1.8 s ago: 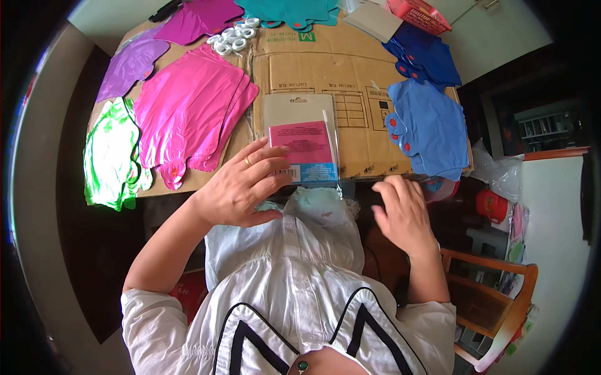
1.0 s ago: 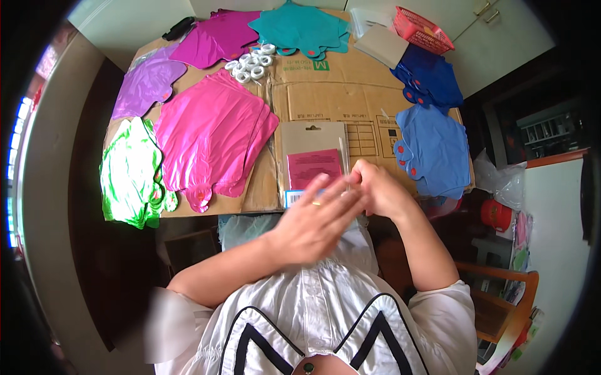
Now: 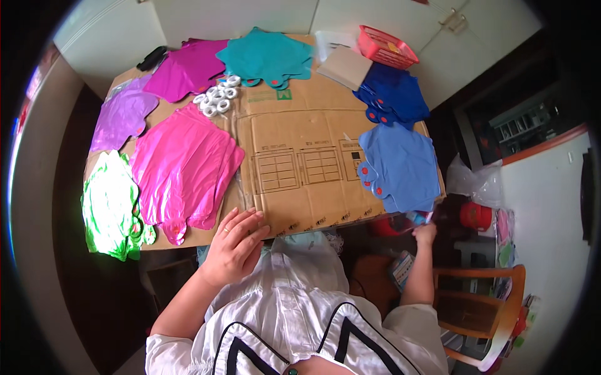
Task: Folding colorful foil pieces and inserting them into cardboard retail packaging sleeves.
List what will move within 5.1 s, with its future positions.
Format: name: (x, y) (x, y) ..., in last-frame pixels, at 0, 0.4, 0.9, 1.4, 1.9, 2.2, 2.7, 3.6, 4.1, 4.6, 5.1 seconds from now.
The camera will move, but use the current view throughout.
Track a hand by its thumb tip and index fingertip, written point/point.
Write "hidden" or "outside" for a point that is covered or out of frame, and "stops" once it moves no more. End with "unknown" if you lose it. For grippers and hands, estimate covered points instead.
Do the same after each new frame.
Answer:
pink foil balloon: (182, 169) (182, 169) (177, 161) (177, 165) (177, 162) (184, 158) (292, 117) (267, 171) stops
left hand: (256, 243)/(267, 229) (181, 232)/(181, 226) (170, 237)/(167, 226) (173, 229)/(172, 224) (164, 223)/(155, 213) (188, 222)/(183, 201) (187, 220)/(177, 191) (140, 245)/(130, 227) (142, 240)/(136, 230) (134, 235)/(133, 231) (130, 236)/(126, 231)
right hand: (422, 219)/(423, 221) (457, 170)/(456, 167) (180, 207)/(182, 196) (185, 219)/(185, 215) (180, 209)/(187, 200) (176, 159)/(181, 162) (312, 173)/(295, 174) (293, 214)/(286, 201) (140, 217)/(134, 216) (138, 225)/(135, 222) (129, 209)/(135, 202)

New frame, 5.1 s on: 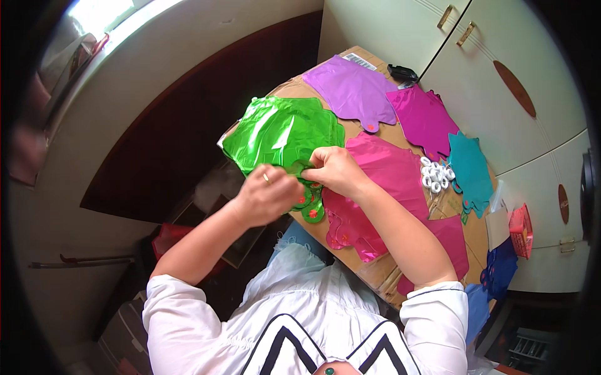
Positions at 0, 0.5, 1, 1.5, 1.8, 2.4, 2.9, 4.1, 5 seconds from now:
bunch of foil balloons with green top: (284, 136) (301, 77) (355, 78) (373, 78) (353, 85) (361, 83) (453, 33) (428, 113) (496, 149)
left hand: (294, 193)/(299, 188) (299, 195)/(300, 181) (352, 137)/(362, 129) (355, 133)/(362, 129) (362, 126)/(363, 124) (365, 116)/(367, 109) (358, 125)/(361, 120) (422, 140)/(422, 135) (447, 175)/(453, 174)
right hand: (308, 170)/(318, 170) (365, 64)/(364, 69) (405, 63)/(406, 60) (380, 107)/(376, 103) (375, 118)/(370, 115) (370, 113)/(370, 112) (491, 49)/(489, 58) (431, 143)/(429, 141) (488, 180)/(490, 177)

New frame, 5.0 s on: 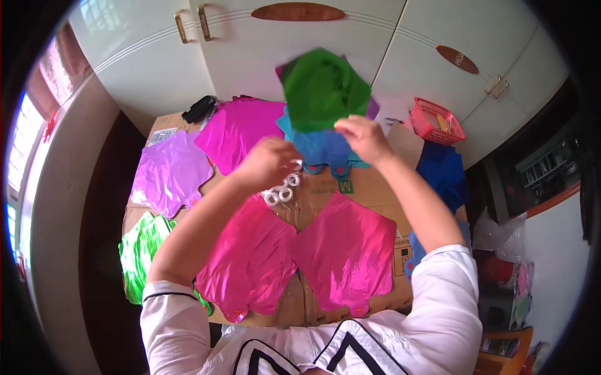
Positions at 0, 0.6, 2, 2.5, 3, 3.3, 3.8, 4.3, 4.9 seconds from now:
bunch of foil balloons with green top: (326, 92) (321, 125) (321, 118) (324, 115) (420, 72) (499, 129) (450, 165) stops
left hand: (292, 168)/(296, 162) (325, 176)/(335, 167) (336, 157)/(343, 138) (348, 163)/(345, 131) (328, 159)/(333, 147) (350, 156)/(354, 146) (409, 189)/(420, 187) (422, 186)/(424, 182) (428, 183)/(426, 179)
right hand: (341, 130)/(339, 126) (345, 148)/(346, 149) (339, 142)/(344, 144) (350, 121)/(351, 126) (464, 78)/(462, 82) (509, 147)/(510, 143) (448, 178)/(448, 177) (435, 184)/(439, 188) (430, 190)/(437, 190)

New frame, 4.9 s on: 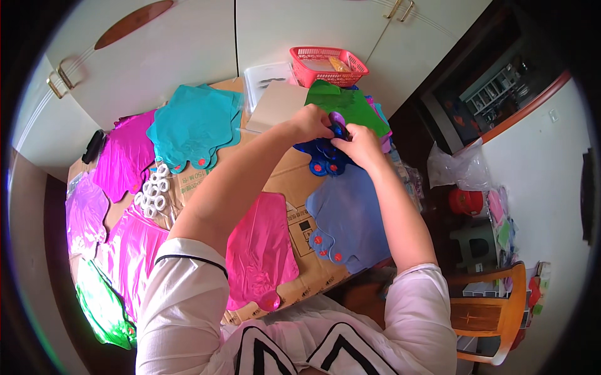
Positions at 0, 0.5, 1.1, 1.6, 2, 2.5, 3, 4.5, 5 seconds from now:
bunch of foil balloons with green top: (347, 109) (387, 110) (358, 187) (357, 193) (358, 189) (362, 193) (472, 172) (229, 298) (242, 287)
left hand: (329, 135)/(326, 131) (324, 146)/(329, 140) (324, 245)/(340, 239) (335, 246)/(340, 244) (347, 239)/(350, 236) (350, 235)/(356, 227) (343, 241)/(357, 233) (248, 337)/(279, 317) (273, 336)/(282, 327)
right hand: (334, 142)/(346, 140) (424, 101)/(425, 106) (365, 231)/(369, 222) (359, 236)/(364, 231) (364, 235)/(368, 237) (359, 238)/(367, 231) (499, 198)/(500, 198) (284, 354)/(270, 335) (315, 300)/(328, 299)

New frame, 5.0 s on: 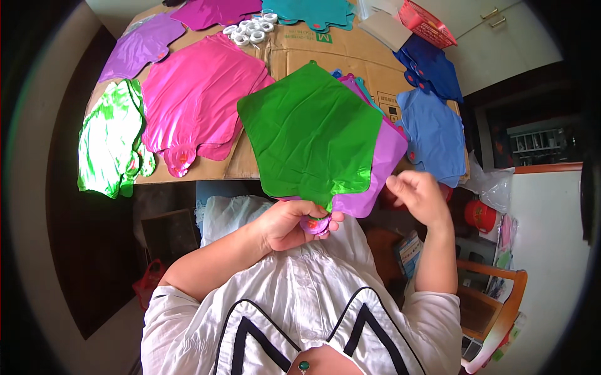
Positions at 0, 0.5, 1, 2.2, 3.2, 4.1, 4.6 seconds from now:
bunch of foil balloons with green top: (315, 139) (309, 132) (327, 145) (320, 134) (321, 139) (330, 148) (328, 147)
left hand: (322, 212)/(336, 206) (322, 191)/(329, 195) (327, 220)/(332, 220) (325, 188)/(317, 204) (327, 200)/(333, 205) (333, 208)/(338, 210) (334, 207)/(340, 204)
right hand: (385, 181)/(391, 191) (368, 169)/(367, 160) (377, 104)/(371, 105) (376, 86)/(383, 104) (364, 113)/(361, 99) (329, 68)/(335, 70) (329, 76)/(334, 80)

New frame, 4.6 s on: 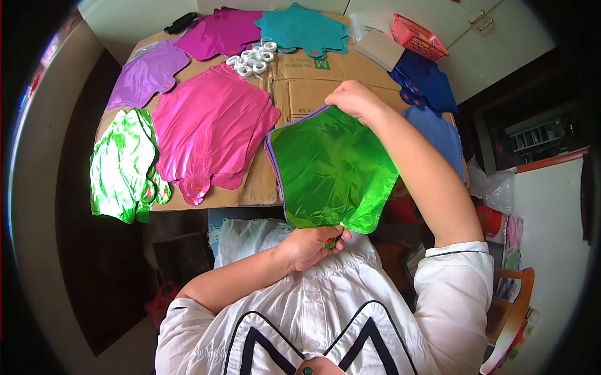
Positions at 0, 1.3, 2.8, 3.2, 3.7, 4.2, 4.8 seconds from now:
bunch of foil balloons with green top: (332, 171) (326, 173) (332, 165) (334, 159) (345, 159) (337, 158) (351, 157)
left hand: (340, 226)/(346, 223) (331, 224)/(339, 226) (338, 212)/(340, 217) (337, 208)/(336, 217) (341, 210)/(342, 218) (340, 204)/(343, 210) (350, 206)/(353, 216)
right hand: (328, 101)/(333, 104) (325, 100)/(332, 104) (331, 99)/(329, 99) (342, 104)/(330, 100) (353, 99)/(342, 94) (346, 101)/(335, 93) (308, 126)/(268, 110)

